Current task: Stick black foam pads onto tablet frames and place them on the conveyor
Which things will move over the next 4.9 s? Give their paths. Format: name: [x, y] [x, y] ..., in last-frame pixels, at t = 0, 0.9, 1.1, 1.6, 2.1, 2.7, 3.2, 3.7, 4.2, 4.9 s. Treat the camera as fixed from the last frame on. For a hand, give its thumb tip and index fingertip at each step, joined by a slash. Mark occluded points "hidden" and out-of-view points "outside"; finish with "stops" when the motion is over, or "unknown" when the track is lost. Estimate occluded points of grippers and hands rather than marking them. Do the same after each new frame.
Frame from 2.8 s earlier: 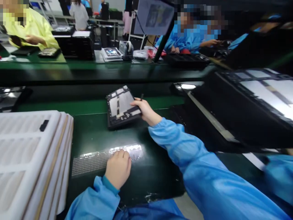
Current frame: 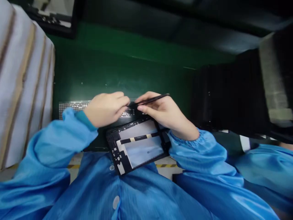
black tweezers: [151, 100] [146, 103] [137, 136] [142, 131] [136, 103] [143, 134] [147, 122] [138, 106] [166, 123] [139, 107]
left hand: [123, 109]/[123, 110] [119, 107]/[121, 108] [119, 108]/[121, 108] [119, 109]/[121, 110] [119, 110]/[117, 112] [119, 110]/[117, 111] stops
right hand: [136, 109]/[136, 104] [132, 113]/[133, 111] [129, 136]/[131, 132] [127, 130]/[126, 124] [124, 113]/[127, 110] [133, 133]/[133, 131] [130, 125]/[130, 121] [126, 114]/[128, 111] [153, 118]/[153, 118] [127, 117]/[129, 115]

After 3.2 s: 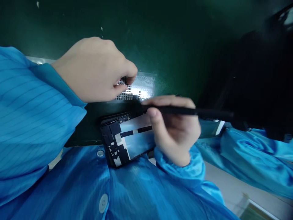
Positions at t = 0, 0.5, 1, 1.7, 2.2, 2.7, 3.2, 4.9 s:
black tweezers: [185, 111] [167, 78] [208, 114] [169, 81] [167, 79] [208, 114] [173, 82] [227, 158]
black tablet frame with silver panel: [137, 134] [137, 134] [137, 134] [137, 134] [137, 134] [137, 134] [137, 134] [149, 131]
left hand: [120, 81]/[116, 83] [127, 79]/[121, 83] [125, 80]/[119, 83] [123, 82]/[118, 83] [128, 82]/[119, 84] [133, 80]/[120, 78] [128, 82]/[120, 83] [133, 89]/[124, 79]
right hand: [144, 110]/[147, 105] [140, 92]/[141, 85] [181, 103]/[182, 103] [144, 98]/[143, 93] [140, 94]/[144, 89] [177, 106]/[180, 106] [146, 98]/[146, 93] [185, 146]/[197, 143]

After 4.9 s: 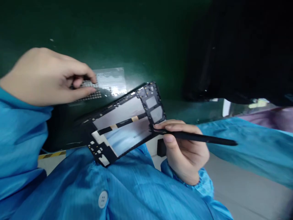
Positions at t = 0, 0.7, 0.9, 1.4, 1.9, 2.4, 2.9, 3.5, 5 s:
black tweezers: [195, 137] [125, 117] [125, 117] [123, 119] [123, 121] [124, 122] [124, 123] [123, 120] [87, 98]
black tablet frame with silver panel: [124, 124] [107, 126] [107, 126] [107, 126] [107, 126] [107, 126] [107, 126] [107, 126] hidden
left hand: [89, 88]/[91, 81] [89, 87]/[91, 85] [90, 87]/[91, 84] [91, 88]/[91, 85] [88, 82]/[93, 65] [92, 88]/[91, 85] [89, 86]/[91, 84] [89, 83]/[93, 80] [95, 98]/[91, 88]
right hand: [159, 133]/[164, 127] [107, 122]/[101, 116] [108, 121]/[100, 116] [108, 121]/[99, 117] [108, 124]/[101, 118] [108, 123]/[101, 119] [109, 122]/[101, 121] [109, 123]/[103, 118] unknown

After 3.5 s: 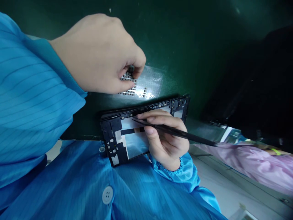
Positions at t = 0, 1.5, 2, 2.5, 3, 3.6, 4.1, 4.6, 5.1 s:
black tweezers: [173, 131] [113, 89] [124, 101] [161, 89] hidden [185, 32] [163, 128] [198, 93] [185, 41]
black tablet frame with silver panel: hidden hidden outside [216, 72] [148, 128] stops
left hand: [134, 75]/[130, 71] [123, 92]/[121, 79] [140, 94]/[132, 93] [223, 16]/[194, 28] [133, 57]/[131, 60] [127, 66]/[126, 69] [128, 72]/[128, 71] [125, 74]/[129, 71] [130, 74]/[129, 73]

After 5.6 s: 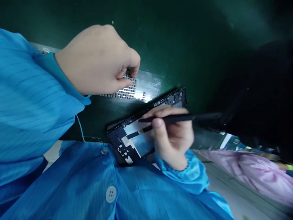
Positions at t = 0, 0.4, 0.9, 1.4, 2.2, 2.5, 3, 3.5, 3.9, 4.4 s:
black tweezers: [179, 118] [166, 131] [178, 55] [187, 54] [230, 89] [180, 61] [212, 58] [208, 106] [224, 77] [176, 63]
left hand: [140, 81]/[149, 66] [132, 76]/[127, 74] [135, 77]/[129, 76] [137, 74]/[126, 75] [138, 72]/[123, 71] [128, 78]/[124, 73] [129, 75]/[123, 69] [131, 75]/[125, 67] [136, 79]/[126, 71] [131, 73]/[116, 65]
right hand: [155, 116]/[157, 111] [139, 129]/[142, 126] [145, 71]/[146, 64] [153, 79]/[155, 72] [171, 96]/[174, 88] [147, 75]/[145, 69] [180, 69]/[171, 68] [180, 101]/[183, 97] [169, 86]/[170, 81] [141, 78]/[142, 74]

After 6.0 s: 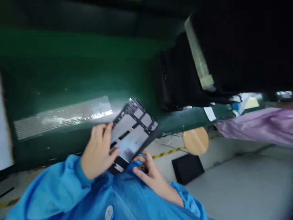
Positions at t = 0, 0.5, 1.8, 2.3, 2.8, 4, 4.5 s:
black tweezers: [144, 169] [78, 24] hidden [97, 97] [99, 96] [98, 98] [114, 122]
black tablet frame with silver panel: [130, 136] [43, 39] outside hidden hidden hidden hidden
black tablet frame with silver panel: hidden hidden [133, 144] [115, 139] stops
left hand: [119, 145]/[114, 121] [66, 142]/[57, 130] [103, 144]/[118, 120] [87, 111]/[90, 112] [88, 111]/[90, 111] [88, 111]/[88, 113] [86, 110]/[90, 110]
right hand: [134, 167]/[136, 154] [49, 10]/[58, 22] unknown

